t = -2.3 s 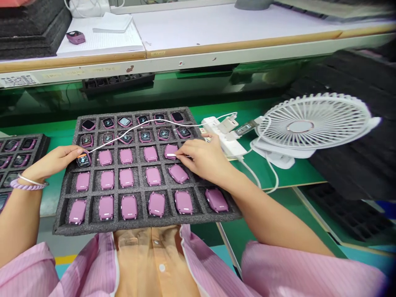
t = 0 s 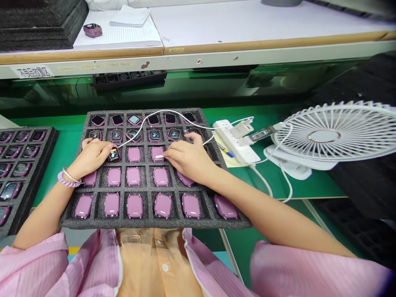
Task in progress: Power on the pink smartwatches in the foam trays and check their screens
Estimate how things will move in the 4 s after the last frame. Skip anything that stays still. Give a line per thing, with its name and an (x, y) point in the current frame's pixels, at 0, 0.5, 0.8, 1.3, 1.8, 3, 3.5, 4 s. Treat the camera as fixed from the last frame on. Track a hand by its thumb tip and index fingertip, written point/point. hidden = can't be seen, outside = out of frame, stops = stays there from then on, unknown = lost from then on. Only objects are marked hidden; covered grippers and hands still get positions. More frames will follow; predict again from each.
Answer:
white charging cable: (165, 110) (163, 112) (164, 112) (172, 105) (175, 105) (177, 107) stops
left hand: (112, 145)/(113, 155) (113, 145)/(112, 153) (115, 146)/(112, 153) (128, 128)/(127, 131) (132, 130)/(133, 132) (147, 151)/(153, 146) (138, 157)/(142, 157) (137, 151)/(136, 147)
right hand: (168, 152)/(165, 158) (164, 147)/(162, 152) stops

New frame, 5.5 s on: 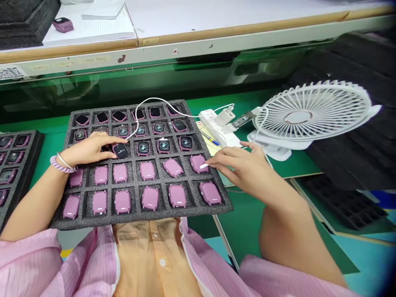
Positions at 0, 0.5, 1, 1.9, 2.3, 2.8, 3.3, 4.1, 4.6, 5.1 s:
white charging cable: (161, 100) (160, 99) (154, 104) (147, 130) (149, 129) (149, 130) (148, 130) (151, 124) (157, 117) (153, 118)
white charging cable: (205, 166) (239, 192) (240, 191) (198, 176) (182, 170) (200, 148) hidden hidden (175, 152) (198, 146)
pink smartwatch: (75, 178) (75, 178) (75, 178) (70, 172) (74, 176) (73, 181) (74, 179) hidden hidden hidden
pink smartwatch: (101, 175) (101, 175) (101, 175) (101, 175) (101, 175) (101, 175) (101, 175) (102, 175) (99, 165) (101, 178)
left hand: (121, 155)/(126, 143) (122, 142)/(123, 146) (101, 133)/(96, 133) (69, 168)/(69, 165) (75, 172)/(76, 168) (77, 168)/(82, 171) (74, 170)/(83, 172) (101, 181)/(101, 181) (99, 166)/(98, 162) (103, 168)/(105, 173)
right hand: (214, 161)/(207, 168) (206, 154)/(199, 158) (203, 157)/(196, 160) (205, 155)/(198, 160) (192, 159)/(187, 165) (177, 158)/(177, 166) (180, 160)/(178, 165) (181, 159)/(179, 166) (181, 152)/(177, 159) (159, 166)/(158, 174)

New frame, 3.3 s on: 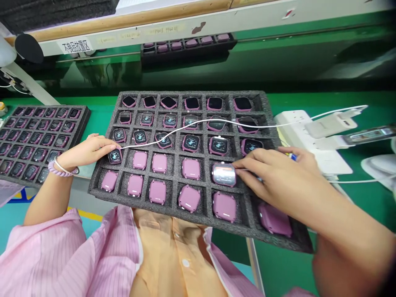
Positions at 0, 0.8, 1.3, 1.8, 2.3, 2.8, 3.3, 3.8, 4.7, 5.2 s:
white charging cable: (204, 120) (215, 113) (225, 105) (219, 106) (214, 106) (215, 106) (216, 105) (224, 106) (223, 100) (222, 98)
white charging cable: hidden hidden (235, 153) (286, 152) (271, 152) (271, 151) (272, 150) (275, 151) (275, 152) (281, 152)
pink smartwatch: (114, 156) hidden hidden hidden hidden hidden hidden (122, 137) stops
pink smartwatch: (140, 160) (140, 159) (139, 148) (138, 161) (138, 161) (138, 162) (146, 138) stops
pink smartwatch: (223, 174) (222, 174) (228, 145) stops
left hand: (116, 147)/(120, 151) (139, 164)/(138, 164) (142, 149)/(138, 145) (144, 152)/(142, 157) (142, 165)/(144, 157) (144, 151)/(141, 160) (150, 146)/(143, 148) (160, 166)/(164, 160) (165, 153)/(162, 162) (166, 149)/(162, 151)
right hand: (241, 165)/(231, 169) (241, 164)/(232, 172) (249, 155)/(235, 163) (211, 165)/(205, 174) (200, 158)/(194, 162) (200, 158)/(196, 162) (201, 158)/(195, 164) (201, 159)/(196, 165) (201, 160)/(196, 165) (204, 155)/(200, 163)

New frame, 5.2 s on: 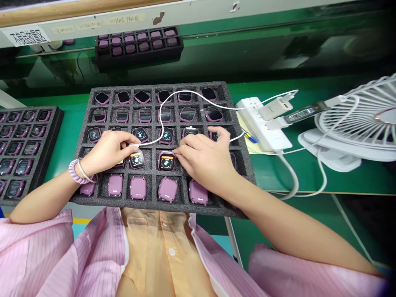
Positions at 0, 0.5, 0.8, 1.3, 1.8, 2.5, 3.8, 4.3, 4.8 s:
black foam tray of watches: (153, 149) (153, 147) (154, 147) (155, 128) (156, 125) stops
white charging cable: (186, 92) (178, 131) (180, 136) (177, 111) (181, 111) (182, 104) (177, 107) (180, 104) (189, 95)
white charging cable: (237, 137) (264, 158) (263, 162) (260, 147) (243, 165) (272, 193) hidden hidden hidden
pink smartwatch: (137, 159) (143, 136) stops
pink smartwatch: (166, 161) (168, 136) stops
pink smartwatch: (88, 187) (88, 187) (88, 187) (88, 187) (97, 160) (93, 161) (94, 162) hidden hidden
pink smartwatch: (116, 185) (116, 185) (116, 185) (116, 185) (116, 185) (116, 185) (116, 185) (123, 159) (117, 155)
pink smartwatch: (198, 191) (198, 191) (198, 191) (198, 191) (198, 191) (198, 191) (204, 162) (200, 161) (199, 162)
pink smartwatch: (238, 196) (238, 196) (238, 196) (238, 196) (240, 160) (233, 158) hidden hidden hidden
left hand: (142, 146)/(140, 147) (85, 164)/(83, 166) (89, 161)/(87, 165) (94, 156)/(94, 155) (96, 164)/(102, 154) (94, 154)/(96, 153) (99, 153)/(102, 155) (122, 164)/(122, 165) (120, 153)/(120, 152)
right hand: (177, 147)/(176, 155) (255, 163)/(265, 169) (242, 162)/(250, 166) (254, 144)/(266, 147) (262, 161)/(247, 162) (249, 150)/(235, 151) (219, 155)/(210, 160) (215, 152)/(207, 158) (214, 151)/(206, 156)

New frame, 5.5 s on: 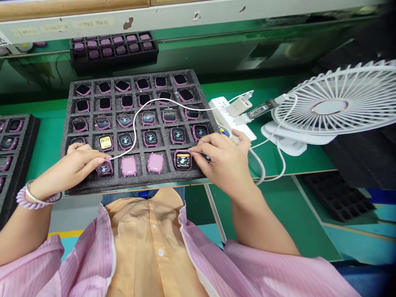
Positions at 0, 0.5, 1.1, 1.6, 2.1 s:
left hand: (105, 160)/(111, 162) (106, 159)/(110, 166) (121, 164)/(122, 165) (130, 159)/(132, 156) (128, 156)/(135, 161)
right hand: (194, 147)/(190, 152) (169, 164)/(164, 171) (165, 153)/(161, 158) stops

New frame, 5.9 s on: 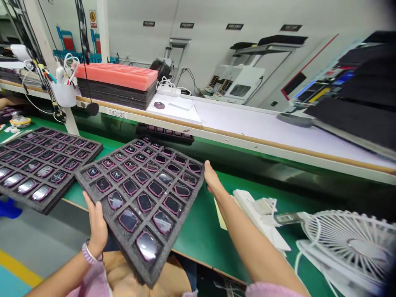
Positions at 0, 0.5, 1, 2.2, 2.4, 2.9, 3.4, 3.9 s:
black foam tray of watches: (147, 190) (155, 198) (165, 202) (165, 206) stops
pink smartwatch: hidden (146, 154) (146, 154) (177, 160) (183, 168) (181, 163) stops
pink smartwatch: (131, 151) (131, 151) (131, 151) (166, 149) (167, 159) (163, 161) stops
left hand: (96, 201)/(82, 191) (105, 159)/(113, 164) (116, 158)/(115, 156) (168, 156)/(163, 150) (167, 166)/(165, 158) (162, 168)/(163, 159) stops

